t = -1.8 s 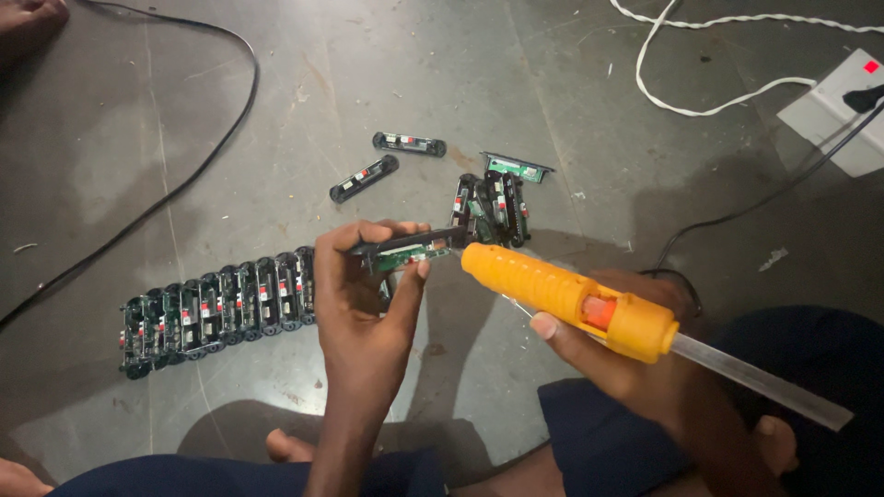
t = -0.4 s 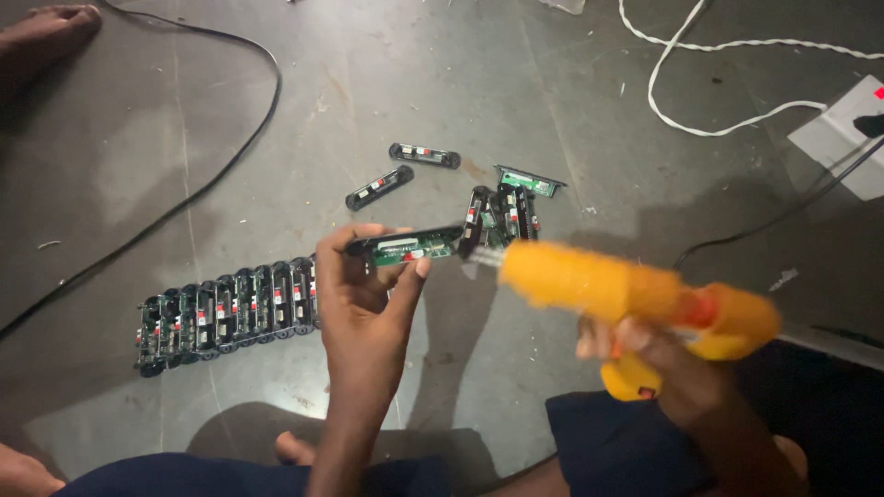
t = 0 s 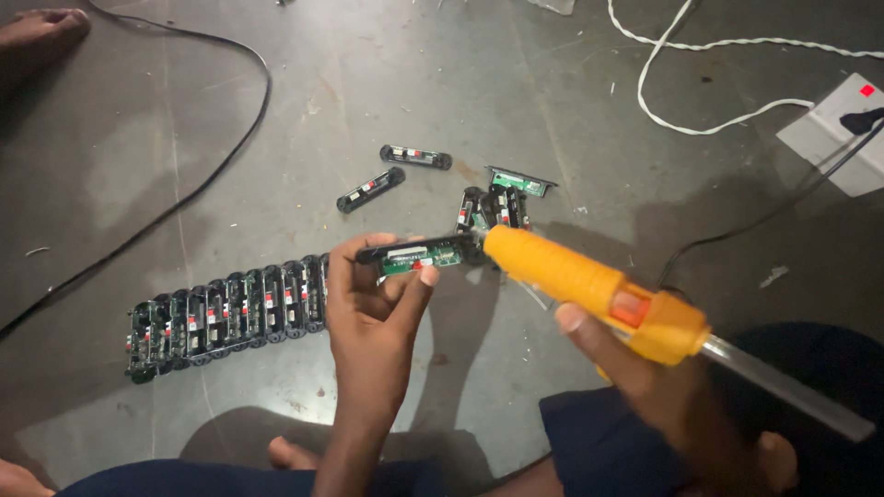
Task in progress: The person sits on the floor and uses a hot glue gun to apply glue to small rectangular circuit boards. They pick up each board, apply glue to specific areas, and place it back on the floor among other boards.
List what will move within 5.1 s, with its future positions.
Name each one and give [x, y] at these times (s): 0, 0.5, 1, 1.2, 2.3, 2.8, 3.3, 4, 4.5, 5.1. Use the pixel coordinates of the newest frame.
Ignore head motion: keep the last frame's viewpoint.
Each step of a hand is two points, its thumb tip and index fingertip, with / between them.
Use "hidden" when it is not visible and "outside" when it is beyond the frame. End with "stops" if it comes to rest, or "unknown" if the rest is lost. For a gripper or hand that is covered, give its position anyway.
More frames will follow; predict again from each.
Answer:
yellow hot glue gun: [594, 290] [571, 315] [565, 316] [567, 316] [574, 315] [554, 327] [663, 235] [645, 240] [605, 270] [602, 277]
green circuit board with black faceplate: [420, 253] [439, 262] [446, 267] [445, 266] [431, 262] [417, 255] [458, 270] [526, 300] [531, 370] [564, 396]
left hand: [429, 272]/[392, 239] [457, 277]/[429, 245] [456, 283]/[436, 251] [456, 282]/[433, 249] [448, 276]/[410, 250] [434, 273]/[394, 248] [474, 291]/[436, 254] [471, 299]/[495, 291] [511, 368]/[534, 358] [548, 402]/[564, 379]
right hand: [571, 329]/[590, 318] [540, 337]/[558, 327] [537, 342]/[553, 326] [538, 341]/[555, 328] [545, 338]/[563, 327] [533, 355]/[559, 344] [600, 273]/[621, 267] [584, 280]/[606, 269] [560, 317]/[578, 317] [563, 329]/[579, 321]

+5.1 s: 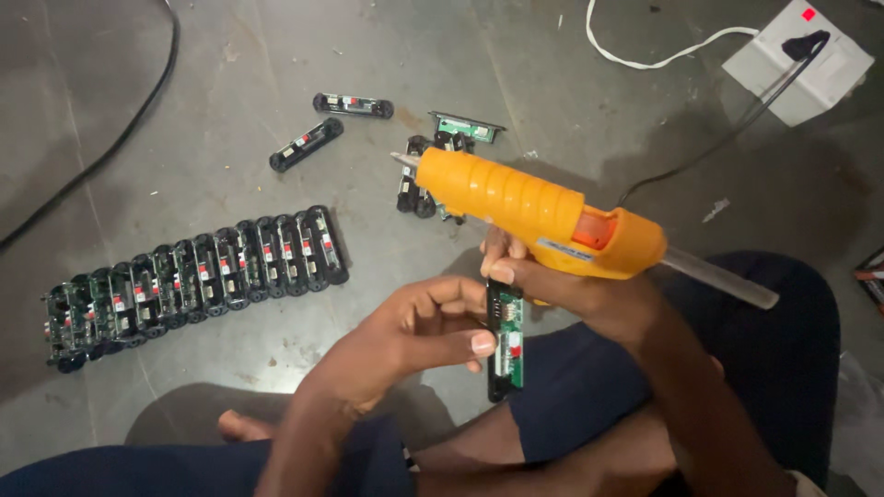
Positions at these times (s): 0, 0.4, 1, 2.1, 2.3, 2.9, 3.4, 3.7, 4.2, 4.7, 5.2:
yellow hot glue gun: [539, 213] [572, 170] [499, 250] [492, 250] [494, 251] [497, 250] [498, 249] [500, 247] stops
green circuit board with black faceplate: [506, 338] [481, 294] [314, 185] [329, 181] [330, 180] [334, 184] stops
left hand: [489, 346]/[505, 322] [468, 307]/[473, 282] [323, 202]/[299, 192] [341, 201]/[318, 185] [341, 202]/[321, 184] [346, 203]/[325, 191] [344, 203]/[324, 198] stops
right hand: [502, 271]/[518, 261] [528, 221]/[533, 199] [479, 284]/[497, 274] [469, 282]/[496, 265] [470, 282]/[496, 265] [476, 281]/[498, 262] [474, 279]/[497, 263] [480, 279]/[498, 261] [478, 276]/[498, 260] [476, 276]/[502, 262] [475, 269]/[508, 261]

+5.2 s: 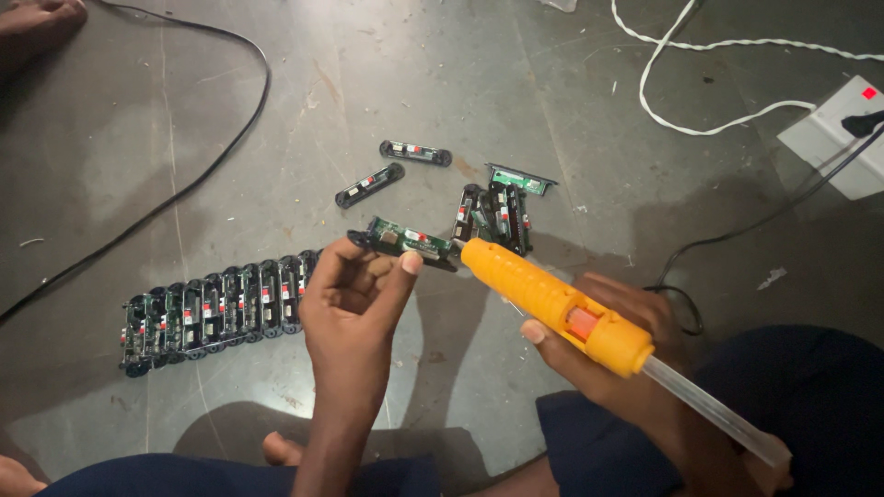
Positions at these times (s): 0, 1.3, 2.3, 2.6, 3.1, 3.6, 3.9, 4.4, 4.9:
green circuit board with black faceplate: [405, 244] [400, 241] [431, 251] [431, 252] [427, 251] [422, 249] [418, 248] [415, 247] [410, 246]
left hand: [410, 262]/[392, 253] [406, 261]/[382, 238] [439, 274]/[411, 240] [437, 275]/[411, 241] [437, 272]/[409, 239] [432, 270]/[404, 239] [427, 272]/[399, 240] [424, 267]/[397, 240] [422, 267]/[391, 237]
right hand: [529, 330]/[562, 326] [562, 341]/[568, 312] [534, 340]/[546, 330] stops

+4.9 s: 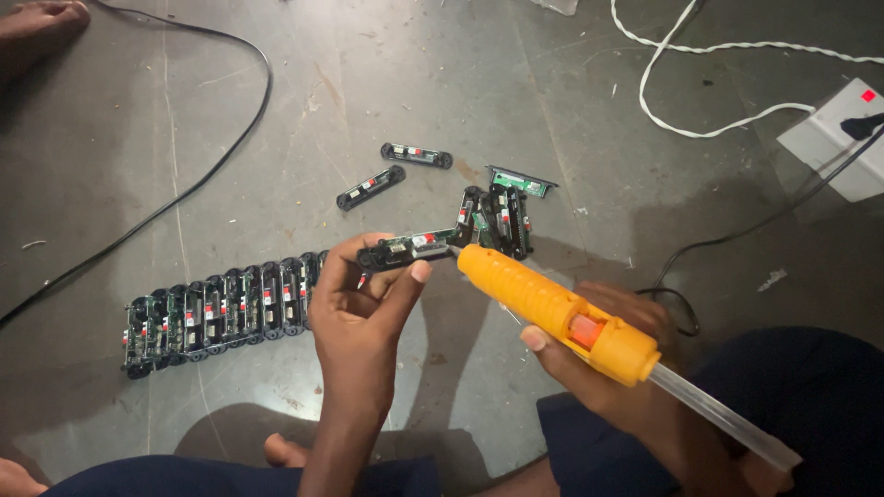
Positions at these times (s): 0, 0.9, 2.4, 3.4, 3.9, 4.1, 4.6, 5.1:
yellow hot glue gun: [557, 312] [547, 338] [542, 321] [543, 310] [623, 286] [552, 311] [596, 268] [587, 266]
green circuit board with black faceplate: [410, 248] [367, 238] [440, 254] [426, 250] [384, 243] [384, 240] [412, 267] [413, 283]
left hand: [422, 270]/[391, 240] [372, 259]/[340, 234] [436, 280]/[415, 242] [426, 275]/[402, 242] [391, 261]/[358, 239] [391, 260]/[364, 242] [426, 282]/[398, 255] [414, 314]/[388, 297]
right hand: [529, 338]/[546, 327] [551, 368]/[547, 357] [522, 349]/[539, 338] [517, 335]/[540, 324] [617, 312]/[594, 318] [540, 343]/[565, 315] [565, 296]/[586, 292] [560, 293]/[590, 289]

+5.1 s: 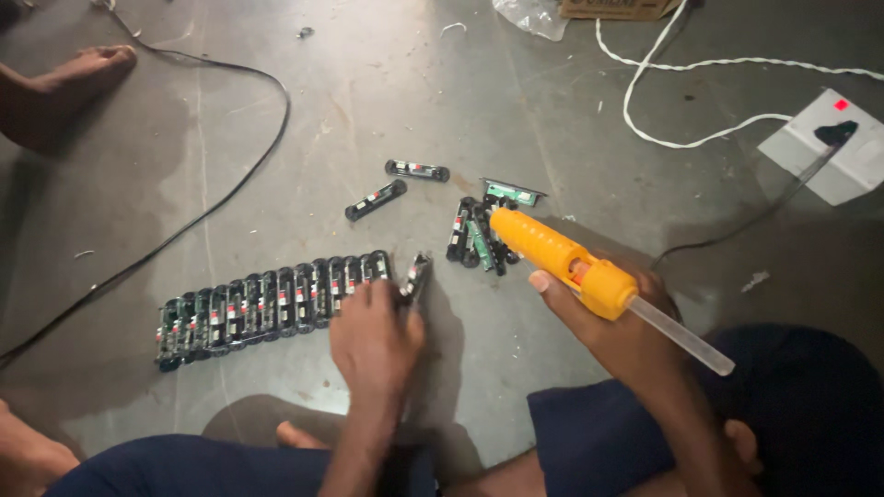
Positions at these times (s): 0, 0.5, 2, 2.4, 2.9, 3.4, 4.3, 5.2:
yellow hot glue gun: [564, 261] [558, 266] [601, 235] [598, 235] [599, 237] [590, 240] [578, 248] [574, 249]
green circuit board with black faceplate: [481, 243] [481, 243] hidden [476, 238] [480, 273] [456, 315] [452, 308] [447, 305]
black-edged circuit board with red sticker: [460, 229] [460, 229] [463, 212] [455, 222] [441, 225] stops
green circuit board with black faceplate: hidden hidden hidden [478, 218] [468, 240] stops
left hand: [414, 311]/[390, 294] [425, 313]/[402, 314] [479, 241]/[463, 229] [488, 272]/[465, 244] [480, 284]/[469, 261] [464, 321]/[434, 273] [474, 299]/[446, 272] [480, 299]/[460, 284]
right hand: [539, 285]/[568, 283] [531, 288]/[561, 279] [569, 253]/[597, 271] [568, 252]/[595, 267] [568, 255]/[589, 261] [559, 260]/[580, 267] [548, 269]/[580, 277] [545, 269]/[578, 279]

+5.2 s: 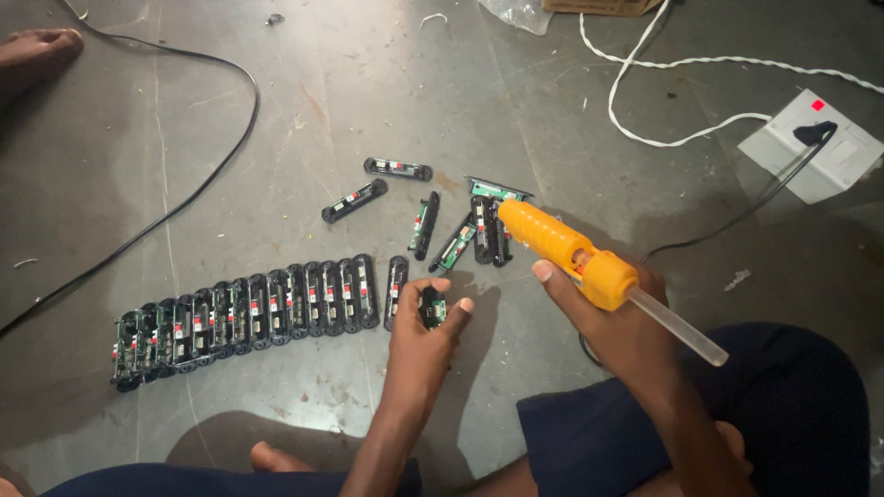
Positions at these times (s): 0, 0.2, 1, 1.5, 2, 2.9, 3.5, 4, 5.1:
yellow hot glue gun: [568, 253] [567, 253] [566, 254] [566, 255] [565, 256] [559, 261] [546, 272] [524, 290] [524, 292]
green circuit board with black faceplate: [435, 312] [438, 311] [442, 315] [443, 314] [443, 312] [424, 281] [399, 257] [408, 250] [417, 254]
left hand: [469, 305]/[447, 290] [464, 307]/[443, 278] [479, 314]/[451, 290] [477, 305]/[461, 295] [465, 297]/[461, 292] [420, 286]/[398, 255] [394, 265]/[365, 242] [410, 263]/[378, 241] [423, 268]/[391, 248]
right hand: [539, 274]/[571, 283] [539, 274]/[571, 283] [538, 277]/[563, 280] [537, 279]/[564, 279] [538, 280]/[567, 286] [546, 277]/[545, 269] [534, 300]/[533, 293] [506, 318]/[514, 306] [501, 318]/[516, 309]

